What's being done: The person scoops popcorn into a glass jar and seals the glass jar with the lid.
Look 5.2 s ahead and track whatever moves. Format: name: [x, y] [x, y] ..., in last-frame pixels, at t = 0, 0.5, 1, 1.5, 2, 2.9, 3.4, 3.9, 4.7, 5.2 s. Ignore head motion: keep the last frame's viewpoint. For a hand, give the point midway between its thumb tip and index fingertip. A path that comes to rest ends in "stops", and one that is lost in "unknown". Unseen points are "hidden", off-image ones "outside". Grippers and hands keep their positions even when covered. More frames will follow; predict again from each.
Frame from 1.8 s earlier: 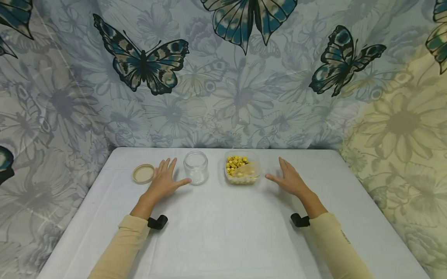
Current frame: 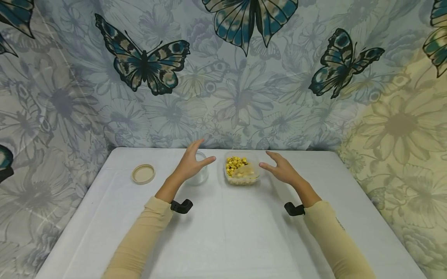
clear plastic scoop: [247, 170] [247, 170] [247, 170] [247, 170] [247, 170] [256, 162] [258, 158] [253, 164] [247, 168] [246, 168]
left hand: [215, 147] [227, 149] [234, 156] [236, 163] [236, 167] stops
right hand: [269, 157] [270, 157] [270, 158] [270, 162] [272, 165] [283, 148] [279, 144] [272, 152] [273, 161] [269, 161]

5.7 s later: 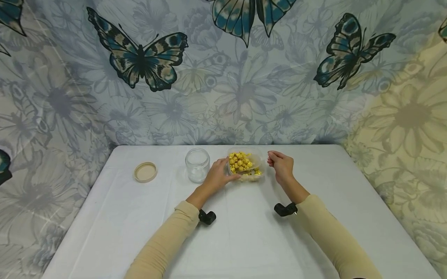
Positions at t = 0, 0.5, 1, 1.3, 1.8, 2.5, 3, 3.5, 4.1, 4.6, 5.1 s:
clear plastic scoop: [250, 163] [250, 164] [251, 163] [251, 163] [252, 162] [252, 162] [252, 160] [251, 157] [250, 153] [247, 147] [240, 144]
right hand: [275, 152] [275, 158] [280, 158] [280, 158] [281, 158] [281, 156] [281, 155] [280, 151] [280, 146] [278, 140] [271, 137]

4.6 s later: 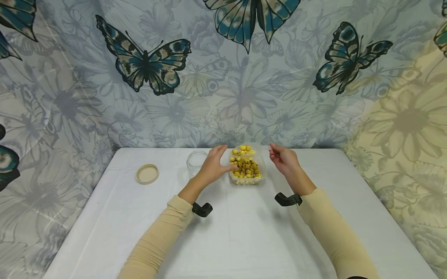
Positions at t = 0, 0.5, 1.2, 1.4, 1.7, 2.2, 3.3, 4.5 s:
clear plastic scoop: [248, 150] [241, 147] [227, 147] [225, 150] [224, 150] [221, 149] [213, 147] [212, 147]
left hand: [239, 156] [227, 152] [211, 153] [208, 156] [204, 160] stops
right hand: [278, 144] [271, 140] [256, 140] [253, 141] [251, 142] [247, 138] [230, 127] [229, 131]

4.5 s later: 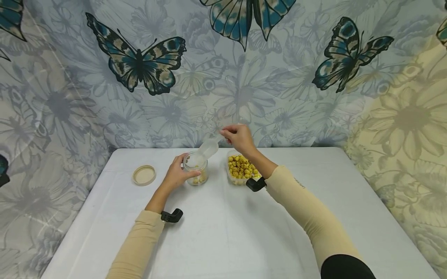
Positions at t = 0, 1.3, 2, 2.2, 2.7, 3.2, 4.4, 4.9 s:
clear plastic scoop: [209, 147] [211, 148] [214, 147] [215, 146] [219, 143] [226, 138] [244, 139] [252, 143]
left hand: [200, 162] [200, 162] [199, 162] [199, 162] [199, 158] [203, 151] [230, 153] [238, 161]
right hand: [226, 131] [234, 134] [239, 132] [240, 131] [247, 128] [254, 125] [271, 123] [278, 128]

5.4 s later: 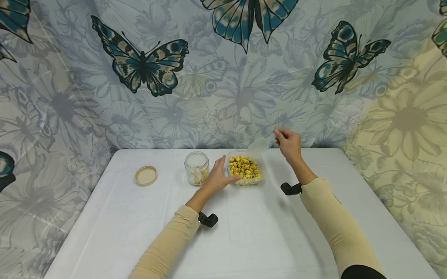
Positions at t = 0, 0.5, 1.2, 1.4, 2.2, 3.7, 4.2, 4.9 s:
clear plastic scoop: [258, 147] [258, 148] [252, 156] [253, 159] [251, 166] stops
right hand: [281, 131] [276, 132] [271, 140] [274, 144] [274, 158] stops

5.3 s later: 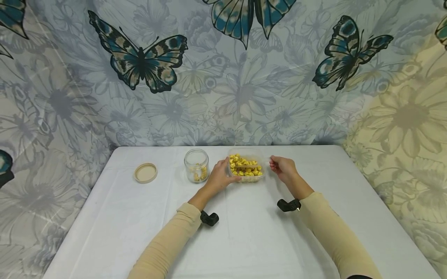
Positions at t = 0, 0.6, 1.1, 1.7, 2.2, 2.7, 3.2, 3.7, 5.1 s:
clear plastic scoop: [250, 162] [251, 162] [251, 161] [251, 161] [251, 162] [250, 160] [251, 156] [249, 148] [235, 139]
right hand: [276, 157] [279, 157] [279, 157] [279, 157] [279, 156] [279, 154] [279, 149] [278, 143] [265, 129]

